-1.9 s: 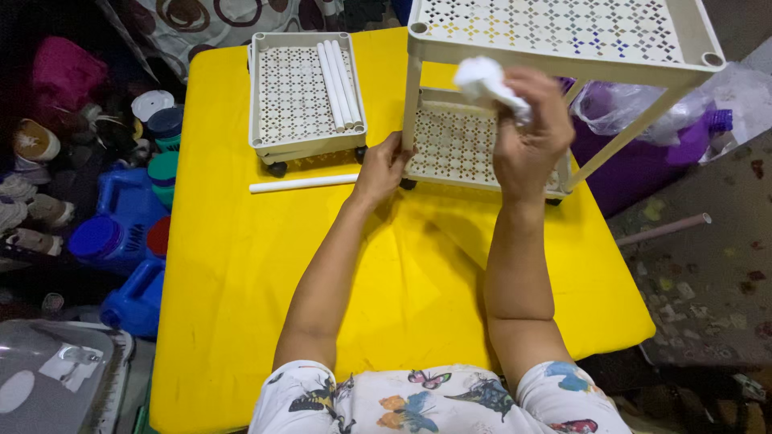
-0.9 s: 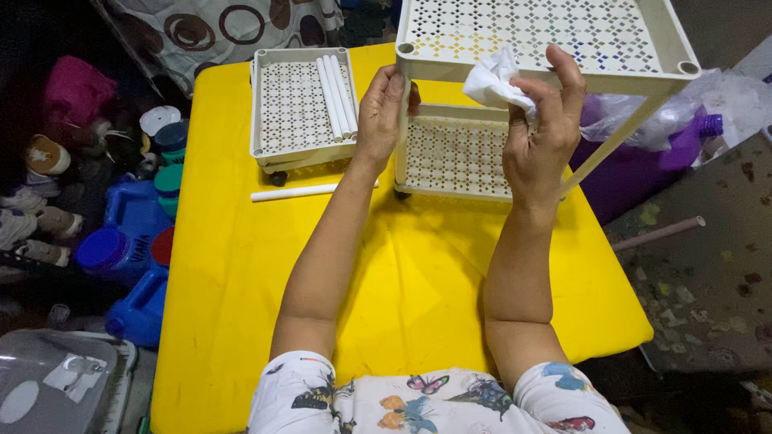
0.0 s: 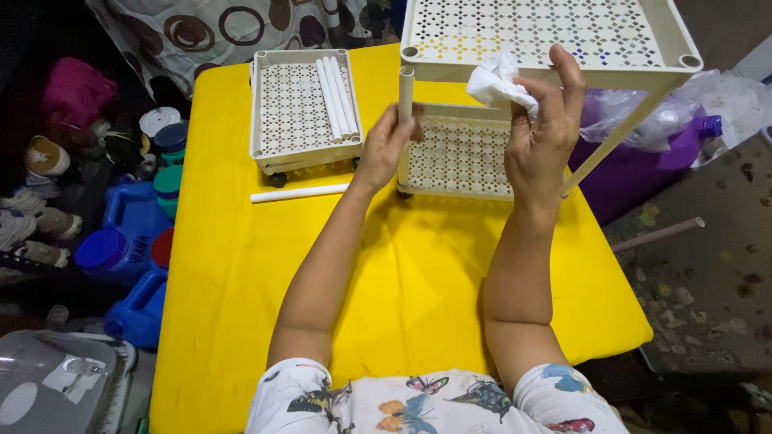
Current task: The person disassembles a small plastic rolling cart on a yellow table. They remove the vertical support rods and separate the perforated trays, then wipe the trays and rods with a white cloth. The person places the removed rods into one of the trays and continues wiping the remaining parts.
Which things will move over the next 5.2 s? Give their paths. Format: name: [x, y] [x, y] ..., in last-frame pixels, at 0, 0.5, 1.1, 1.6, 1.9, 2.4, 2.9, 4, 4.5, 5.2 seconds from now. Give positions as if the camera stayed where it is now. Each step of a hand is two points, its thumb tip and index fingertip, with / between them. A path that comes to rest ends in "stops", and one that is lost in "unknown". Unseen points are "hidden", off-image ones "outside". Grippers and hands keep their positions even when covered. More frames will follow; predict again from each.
white plastic rod: [404, 121] [411, 117] [412, 122] [374, 118] [380, 110] [369, 92] [341, 143] [315, 181] [320, 179] [312, 181]
left hand: [411, 121]/[420, 113] [404, 174]/[409, 163] [412, 179]/[407, 169] [414, 170]/[403, 163] [409, 163]/[399, 159] [357, 137]/[361, 136] [306, 171]/[307, 154] [271, 193]/[284, 185] [277, 189]/[289, 178] [277, 191]/[272, 180]

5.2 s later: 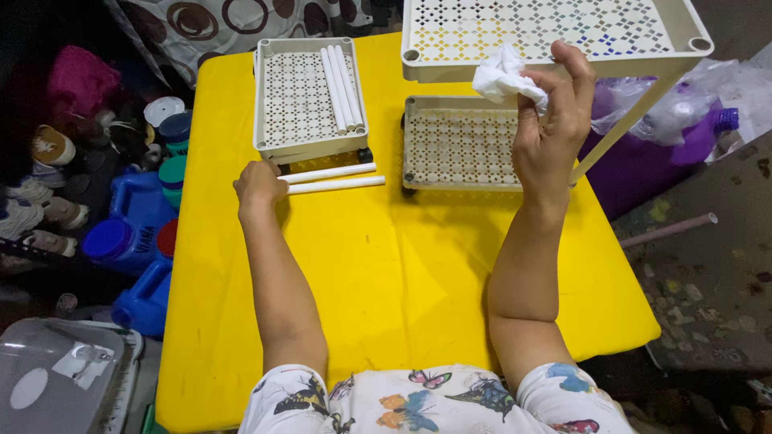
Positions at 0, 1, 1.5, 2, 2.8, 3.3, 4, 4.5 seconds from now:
white cloth: [505, 76] [507, 77] [507, 78] [504, 77] [504, 75] [548, 72] [577, 77] [567, 76]
perforated plastic tray without wheels: [546, 20] [545, 17] [545, 18] [543, 19] [541, 19] [522, 9] [498, 6] [498, 4]
perforated plastic tray with black wheels: [484, 145] [484, 145] [484, 145] [484, 145] [483, 144] [472, 131] [464, 125] [462, 122]
left hand: [281, 185]/[276, 174] [363, 135]/[361, 132] [431, 115]/[410, 84] [425, 89]/[421, 82] [435, 188]/[436, 189] [408, 156]/[408, 157] [396, 138]/[393, 133] [439, 171]/[443, 158]
right hand: [523, 89]/[525, 75] [524, 86]/[527, 74] [524, 89]/[527, 76] [523, 88]/[525, 76] [522, 89]/[526, 78] [564, 90]/[568, 74] [585, 86]/[592, 83] [573, 86]/[581, 83]

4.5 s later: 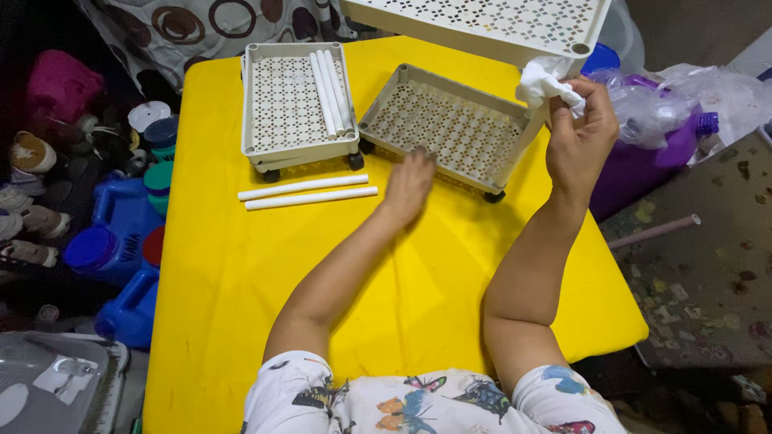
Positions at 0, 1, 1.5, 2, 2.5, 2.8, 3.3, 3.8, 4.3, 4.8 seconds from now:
white cloth: [548, 84] [529, 84] [514, 99] [514, 110] [521, 109] stops
perforated plastic tray without wheels: [480, 14] [474, 26] [476, 28] [482, 36] [491, 36] stops
perforated plastic tray with black wheels: [448, 129] [426, 146] [426, 146] [426, 146] [426, 146] [426, 146] [428, 145] stops
white plastic rod: [522, 143] [522, 143] [415, 149] [409, 154] [404, 154] [411, 141] [408, 146] [409, 143] [397, 141] [384, 142]
left hand: [427, 177]/[430, 164] [396, 132]/[408, 124] [415, 100]/[434, 99] [410, 105]/[433, 102] [410, 127]/[428, 123] [412, 190]/[415, 176] [406, 198]/[406, 187] [414, 200]/[404, 187] [420, 194]/[398, 182] [406, 195]/[403, 178]
right hand: [554, 94]/[561, 91] [543, 106]/[556, 67] [531, 107]/[547, 53] [517, 96]/[548, 63] [525, 89]/[554, 61] [536, 90]/[564, 62] [527, 88]/[556, 64] stops

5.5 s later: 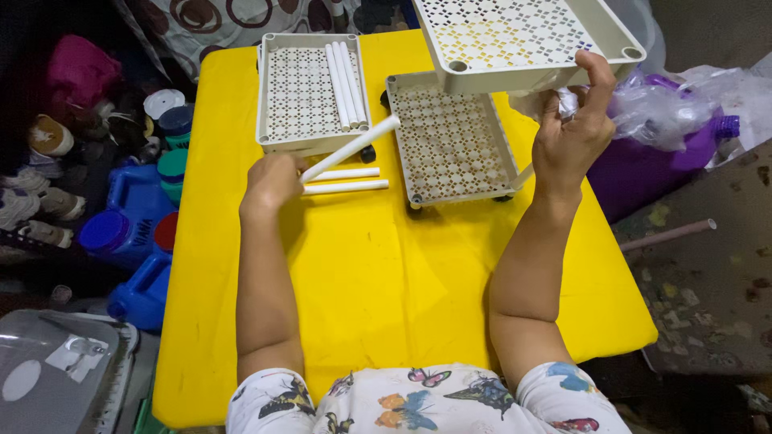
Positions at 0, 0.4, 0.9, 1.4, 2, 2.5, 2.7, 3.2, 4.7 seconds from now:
white cloth: [546, 104] [546, 105] [545, 105] [544, 107] [541, 107] [532, 105] [532, 107] [573, 108] [539, 115]
perforated plastic tray without wheels: [519, 29] [516, 30] [516, 31] [513, 29] [511, 25] [498, 26] [494, 24] [501, 21] [546, 37]
perforated plastic tray with black wheels: [451, 140] [451, 140] [451, 140] [451, 140] [451, 140] [448, 144] [449, 144] [455, 140] [483, 159]
white plastic rod: [346, 152] [333, 174] [330, 189] [308, 211] stops
white plastic rod: [525, 175] [525, 175] [525, 175] [525, 175] [525, 175] [525, 175] [525, 175] [525, 175] [459, 163]
left hand: [296, 186]/[306, 170] [278, 176]/[277, 179] [278, 179]/[278, 181] [285, 191]/[286, 185] [351, 190]/[346, 170] [439, 206]/[450, 196] [443, 205]/[447, 201] [424, 194]/[427, 194] [468, 115]/[482, 100]
right hand: [552, 85]/[583, 56] [548, 87]/[580, 59] [547, 86]/[579, 59] [542, 87]/[577, 60] [543, 89]/[576, 56] [541, 96]/[566, 55] [537, 100]/[560, 57] [600, 116]/[602, 98] [549, 95]/[572, 60]

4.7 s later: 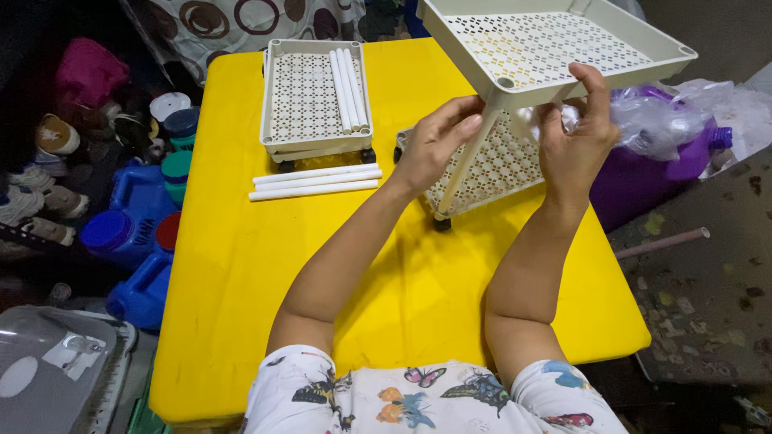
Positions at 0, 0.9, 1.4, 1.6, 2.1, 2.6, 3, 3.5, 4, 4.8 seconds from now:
white cloth: [540, 121] [535, 119] [534, 119] [537, 118] [531, 119] [534, 116] [533, 118] [533, 118] [532, 119] [512, 120]
perforated plastic tray without wheels: [549, 46] [546, 47] [547, 47] [547, 45] [542, 47] [542, 45] [544, 45] [542, 44] [541, 44] [512, 61]
left hand: [472, 119]/[485, 106] [477, 103]/[486, 118] [475, 104]/[488, 117] [472, 105]/[496, 112] [471, 103]/[491, 117] [448, 192]/[459, 177] [439, 202]/[440, 195] [440, 203]/[441, 195] [465, 135]/[473, 122] [466, 113]/[478, 122]
right hand: [550, 102]/[573, 69] [543, 98]/[566, 72] [542, 99]/[567, 72] [540, 98]/[566, 71] [538, 98]/[560, 73] [537, 94]/[561, 69] [541, 92]/[564, 68] [544, 95]/[562, 73] [538, 94]/[560, 72] [518, 94]/[547, 70]

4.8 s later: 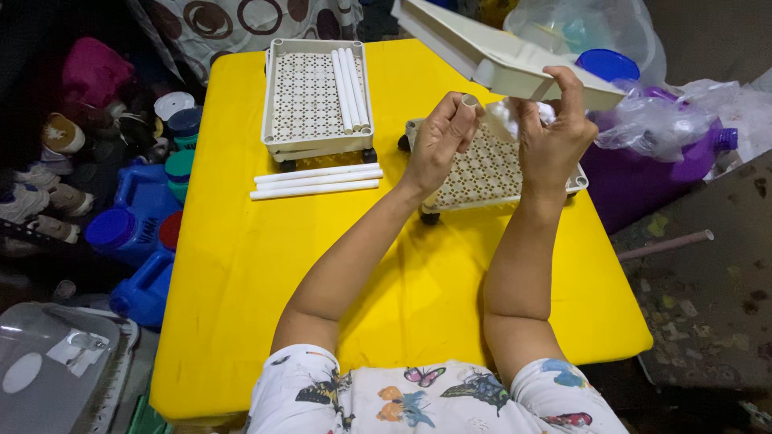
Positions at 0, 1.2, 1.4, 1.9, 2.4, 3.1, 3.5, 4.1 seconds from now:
white cloth: [513, 117] [474, 163] [472, 168] [451, 180] [461, 172] [479, 164] [479, 162] [478, 173]
perforated plastic tray without wheels: [513, 58] [487, 110] [489, 109] [487, 108] [487, 108] [488, 114] [491, 114] [491, 119]
white plastic rod: [451, 149] [450, 145] [451, 143] [441, 133] [426, 148] [330, 175] [320, 176] [320, 180]
left hand: [466, 110]/[478, 119] [430, 199]/[440, 186] [433, 197]/[441, 182] [430, 195]/[436, 171] [375, 176]/[379, 159] [286, 179]/[296, 163] [338, 174]/[336, 155] [324, 187]/[331, 168]
right hand: [519, 91]/[548, 66] [475, 153]/[473, 140] [464, 155]/[463, 143] [437, 170]/[433, 157] [456, 155]/[453, 132] [473, 144]/[482, 125] [473, 146]/[480, 127] [474, 160]/[474, 141]

